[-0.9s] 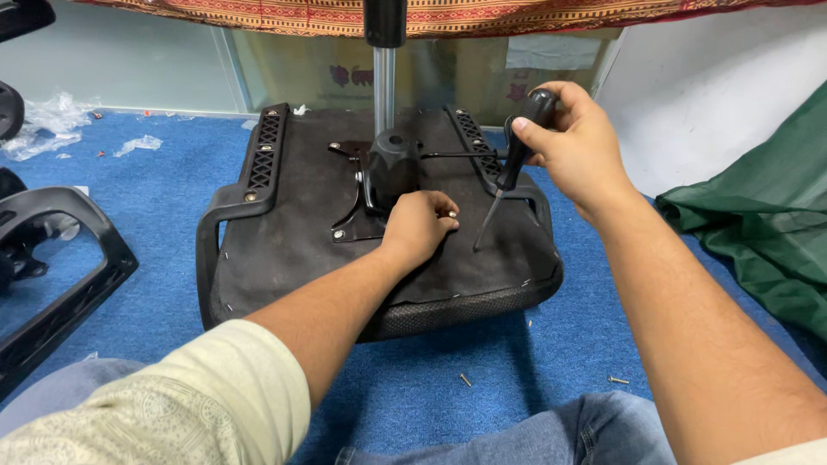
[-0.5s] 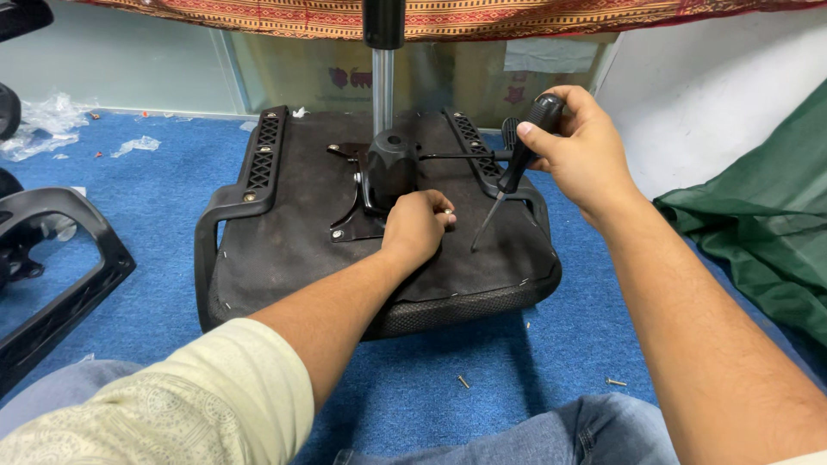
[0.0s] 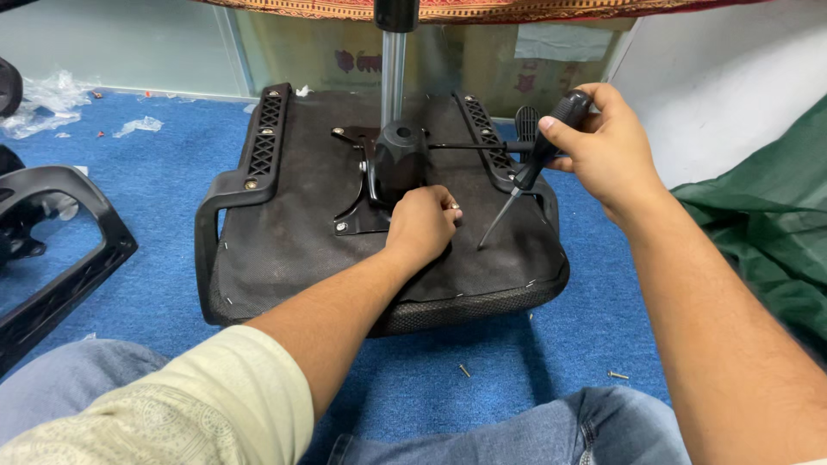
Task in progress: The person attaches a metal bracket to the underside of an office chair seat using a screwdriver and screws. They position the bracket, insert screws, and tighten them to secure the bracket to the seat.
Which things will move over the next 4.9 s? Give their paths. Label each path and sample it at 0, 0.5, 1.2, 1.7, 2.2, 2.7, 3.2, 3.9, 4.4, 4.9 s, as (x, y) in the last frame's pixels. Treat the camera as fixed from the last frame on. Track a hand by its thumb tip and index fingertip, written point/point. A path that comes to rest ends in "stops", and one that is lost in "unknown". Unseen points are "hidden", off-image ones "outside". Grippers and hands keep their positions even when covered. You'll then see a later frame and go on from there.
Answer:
black-handled screwdriver: (536, 160) (531, 162) (525, 156) (520, 123) (514, 120) (511, 118) (506, 116) (508, 120) (515, 124) (572, 211)
left hand: (459, 212)/(451, 214) (458, 208)/(458, 205) (457, 213)/(454, 209) (458, 215)/(455, 210) (459, 211)/(457, 210) (459, 213)/(457, 209) (460, 213)/(458, 208) (464, 224)/(457, 214) (449, 215)/(452, 208) (417, 198)/(407, 189)
right hand: (546, 122)/(565, 99) (533, 123)/(553, 97) (529, 118)/(547, 92) (535, 80)/(552, 51) (528, 76)/(547, 46) (518, 76)/(536, 46) (509, 90)/(525, 28) (509, 86)/(521, 69) (528, 87)/(536, 63) (532, 140)/(536, 137)

